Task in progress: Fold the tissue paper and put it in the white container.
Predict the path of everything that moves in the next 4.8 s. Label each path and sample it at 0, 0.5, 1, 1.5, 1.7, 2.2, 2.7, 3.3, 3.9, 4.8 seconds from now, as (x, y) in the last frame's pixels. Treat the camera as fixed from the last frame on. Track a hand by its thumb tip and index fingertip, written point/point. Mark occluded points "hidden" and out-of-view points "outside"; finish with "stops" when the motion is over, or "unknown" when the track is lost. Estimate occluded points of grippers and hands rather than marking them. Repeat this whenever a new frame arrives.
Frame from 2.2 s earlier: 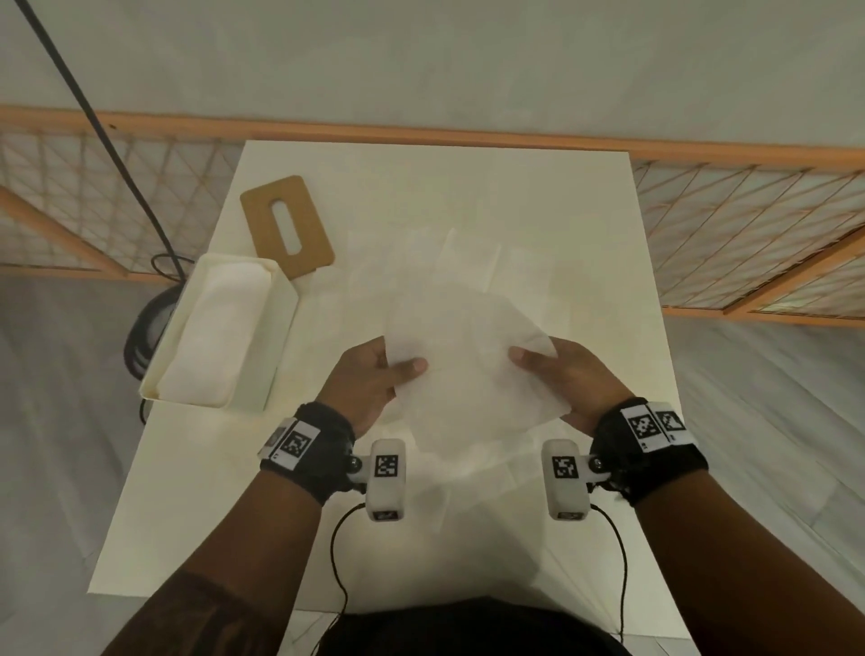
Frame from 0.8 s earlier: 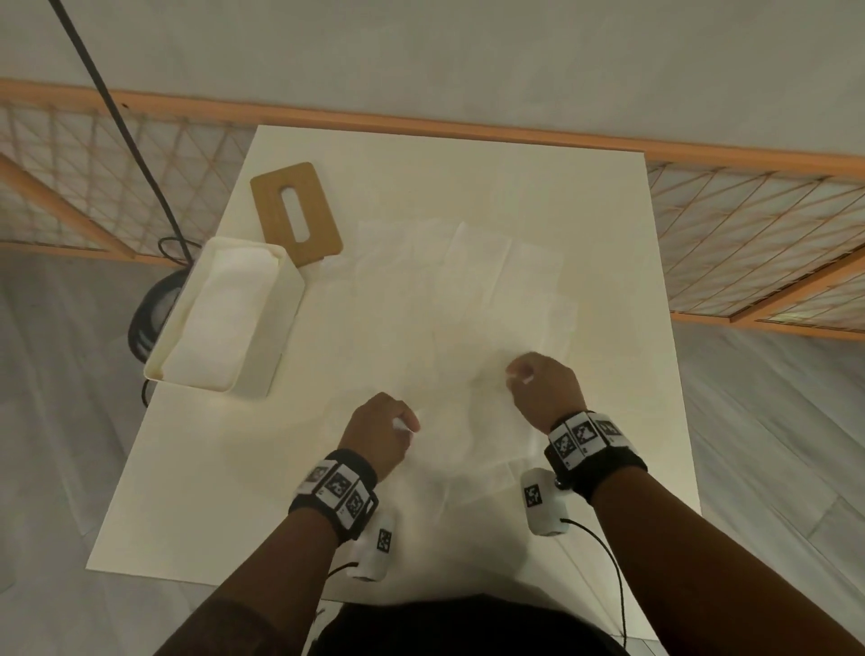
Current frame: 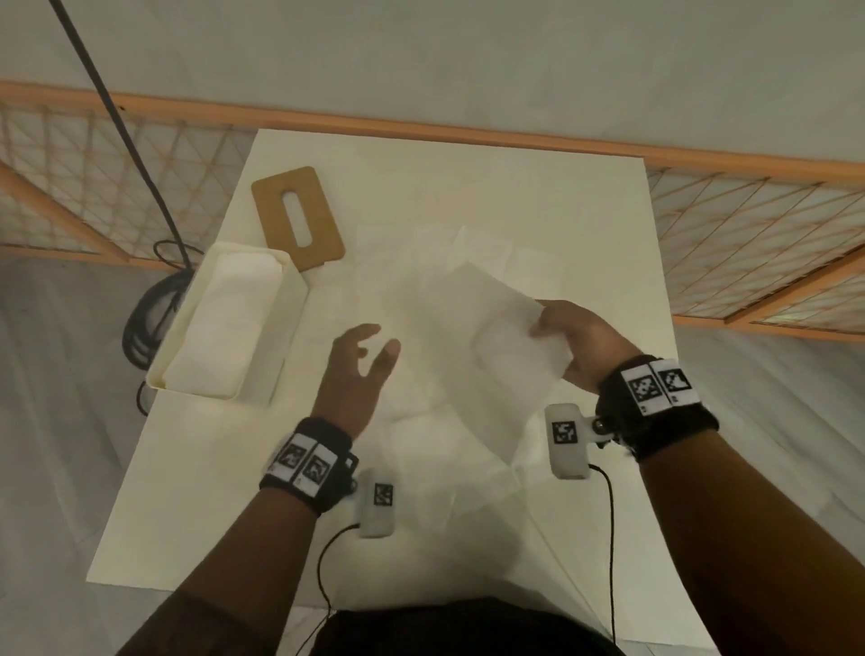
white tissue sheet: (493, 354) (473, 367) (479, 398) (483, 431) (473, 433) (474, 428) (474, 428) (474, 428) (474, 428) hidden
white tissue sheet: hidden hidden hidden hidden hidden (504, 295) (513, 292) (521, 304) (537, 303) (469, 349)
left hand: (399, 340)/(382, 326) (428, 359)/(425, 352) (396, 385)/(422, 384) (408, 421)/(427, 424) (423, 427)/(420, 430) (454, 448)/(447, 398) (454, 447)/(448, 401) (458, 335)/(448, 326) (450, 335)/(444, 342) (418, 348)/(421, 330)
right hand: (535, 333)/(502, 330) (555, 329)/(516, 348) (563, 371)/(537, 369) (530, 406)/(518, 405) (525, 403)/(511, 405) (504, 340)/(557, 331) (557, 312)/(564, 323) (559, 305)/(565, 314) (578, 296)/(569, 290) (514, 353)/(501, 332)

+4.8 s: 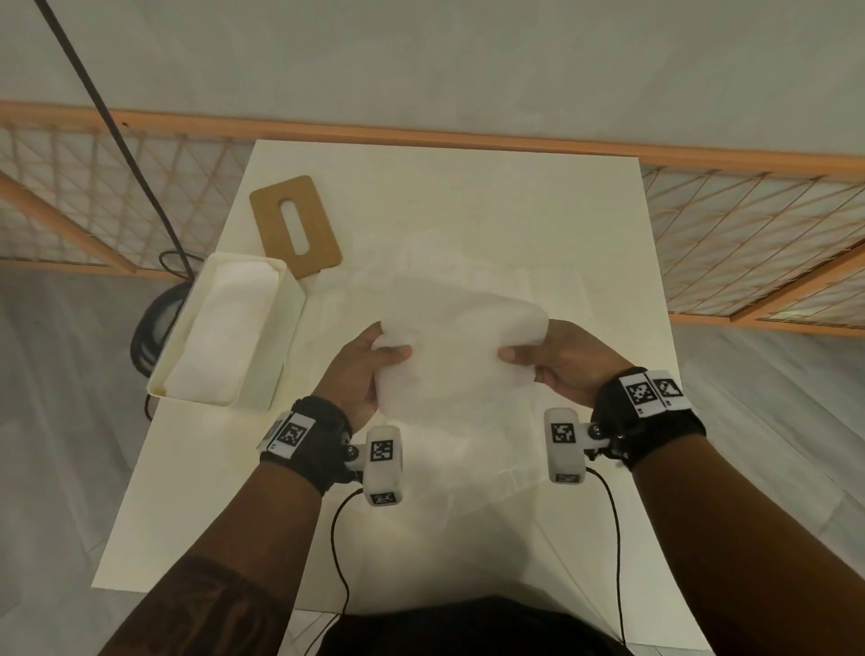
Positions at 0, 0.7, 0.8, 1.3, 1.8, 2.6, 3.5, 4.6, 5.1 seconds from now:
white tissue sheet: (459, 352) (457, 386) (463, 392) (469, 434) (468, 443) (468, 443) hidden hidden hidden
white tissue sheet: hidden hidden hidden (542, 323) (545, 316) (483, 359) (443, 389) (457, 393) (471, 407)
left hand: (411, 351)/(414, 334) (395, 374)/(411, 367) (388, 380)/(409, 377) (406, 433)/(423, 434) (414, 444)/(425, 442) (429, 304)/(445, 325) (398, 379)/(394, 346) (396, 380)/(404, 375) (407, 409)/(415, 401)
right hand: (506, 354)/(494, 334) (538, 369)/(516, 368) (541, 370)/(516, 369) (519, 405)/(515, 399) (535, 350)/(544, 350) (543, 360)/(536, 359) (503, 384)/(503, 373) (533, 373)/(524, 376) (525, 387)/(528, 376)

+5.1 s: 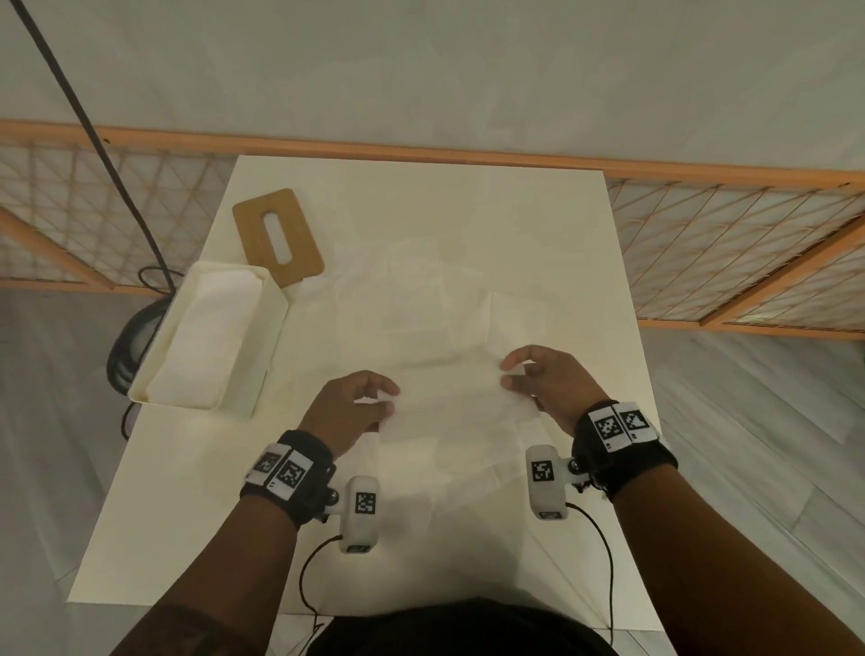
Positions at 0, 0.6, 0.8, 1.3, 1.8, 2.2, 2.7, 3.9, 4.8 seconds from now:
white tissue sheet: (449, 399) (433, 436) (433, 436) (433, 436) (433, 436) (433, 436) (433, 436) hidden hidden
white tissue sheet: hidden hidden hidden (447, 345) (448, 332) (459, 329) (481, 384) (457, 408) (443, 444)
left hand: (389, 408)/(397, 399) (406, 443)/(392, 435) (425, 459)/(417, 406) (423, 457)/(417, 405) (421, 462)/(418, 410) (421, 462)/(418, 411) (449, 346)/(436, 282) (383, 393)/(397, 394) (413, 453)/(412, 402)
right hand: (502, 383)/(504, 372) (484, 384)/(483, 377) (448, 369)/(474, 349) (456, 356)/(462, 358) (469, 315)/(477, 322) (474, 321)/(478, 321) (479, 346)/(460, 326) (530, 385)/(501, 378) (470, 425)/(471, 402)

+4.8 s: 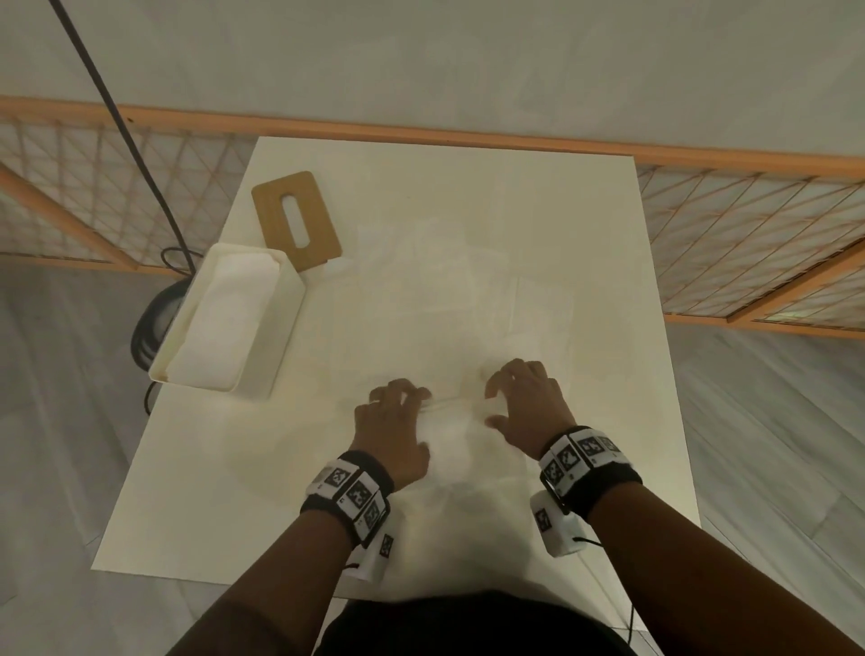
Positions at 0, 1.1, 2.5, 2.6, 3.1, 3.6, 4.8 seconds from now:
stack of folded white tissues: (457, 438) (488, 401) (470, 365) (478, 367) (476, 352) (239, 284) (223, 317)
left hand: (427, 443)/(427, 392) (462, 404)/(450, 383) (469, 383)/(434, 336) (469, 381)/(438, 333) (451, 386)/(436, 338) (206, 313)/(218, 296) (297, 324)/(300, 301)
right hand: (485, 417)/(487, 394) (556, 376)/(544, 380) (466, 386)/(490, 354) (473, 380)/(492, 354) (474, 380)/(493, 353) (266, 317)/(252, 307) (427, 291)/(454, 288)

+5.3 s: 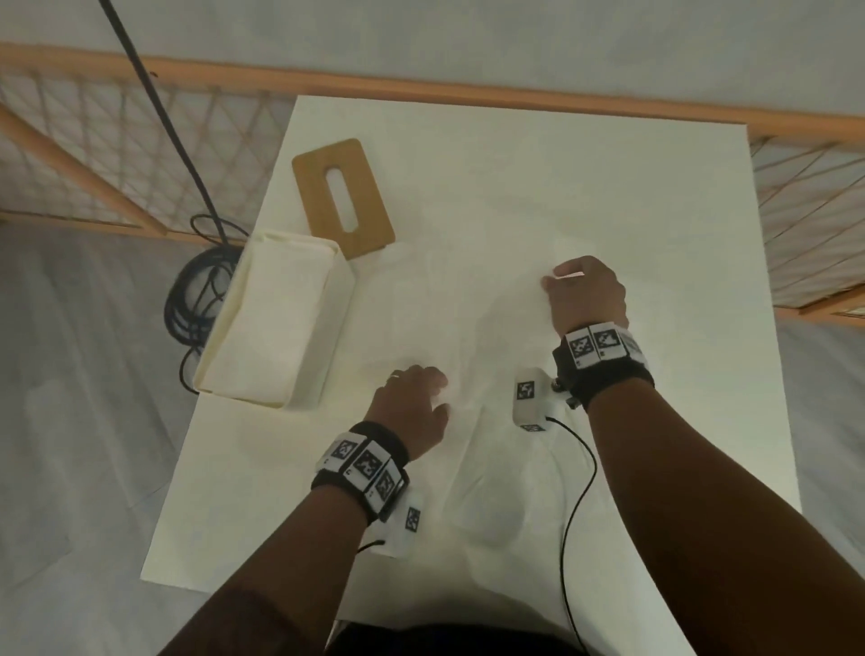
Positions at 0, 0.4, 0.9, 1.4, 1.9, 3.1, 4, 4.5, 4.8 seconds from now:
white tissue sheet: (500, 325) (519, 326) (518, 322) (574, 406) (577, 397) (544, 407) (554, 447) stops
white tissue sheet: hidden hidden hidden hidden hidden hidden (612, 363) (651, 387) (701, 382)
left hand: (448, 402)/(446, 382) (458, 407)/(447, 384) (455, 407)/(450, 361) (502, 320)/(492, 322) (521, 367)/(500, 347) (474, 397)/(485, 394) (477, 405)/(483, 391) (473, 409)/(492, 396) (507, 391)/(499, 379)
right hand: (553, 275)/(560, 275) (526, 285)/(566, 282) (571, 269)/(577, 270) (631, 370)/(613, 360) (653, 359)/(665, 331) (611, 396)/(618, 397) (629, 416)/(639, 408) (685, 396)/(695, 400) (682, 368)/(688, 369)

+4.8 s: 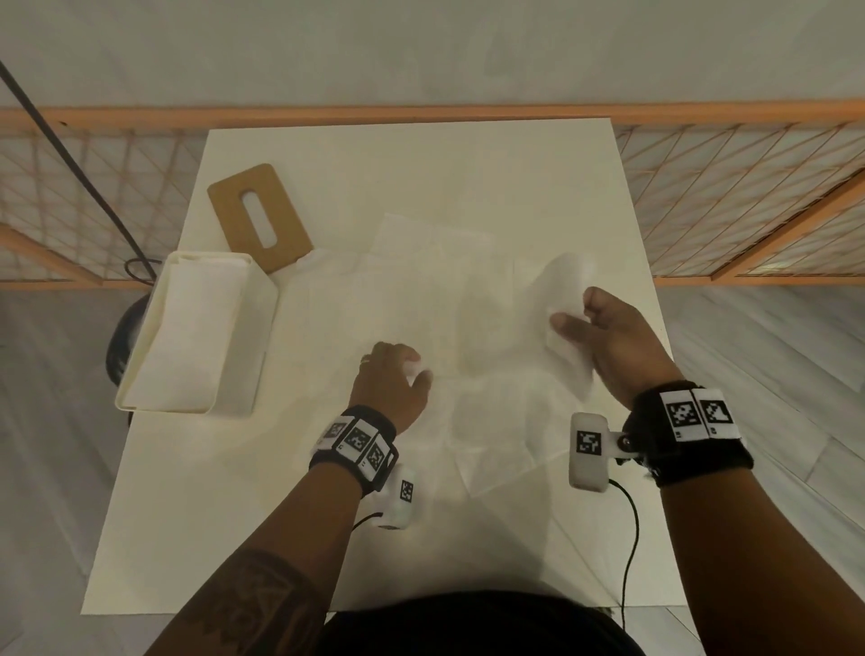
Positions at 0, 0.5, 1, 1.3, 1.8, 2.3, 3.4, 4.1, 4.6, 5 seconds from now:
white tissue sheet: (557, 322) (477, 358) (455, 397) (454, 404) (449, 421) (449, 421) (449, 421) hidden hidden hidden
white tissue sheet: hidden hidden hidden (531, 321) (531, 321) (511, 343) (439, 376) (441, 411) (424, 424) (424, 424)
white tissue sheet: hidden hidden hidden hidden hidden hidden (529, 306) (529, 306) (538, 317) (499, 317)
left hand: (425, 369)/(419, 360) (428, 348)/(433, 341) (375, 386)/(405, 381) (397, 375)/(408, 378) (416, 410)/(414, 369) (430, 391)/(409, 348) (385, 352)/(401, 342) (389, 392)/(410, 390) (407, 406)/(416, 396) (395, 294)/(423, 304)
right hand: (549, 316)/(565, 320) (526, 325)/(515, 318) (526, 385)/(505, 382) (516, 378)/(508, 383) (531, 374)/(557, 354) (553, 323)/(544, 316) (515, 358)/(498, 353) (500, 391)/(510, 378) (562, 334)/(570, 330) (541, 317)/(533, 306)

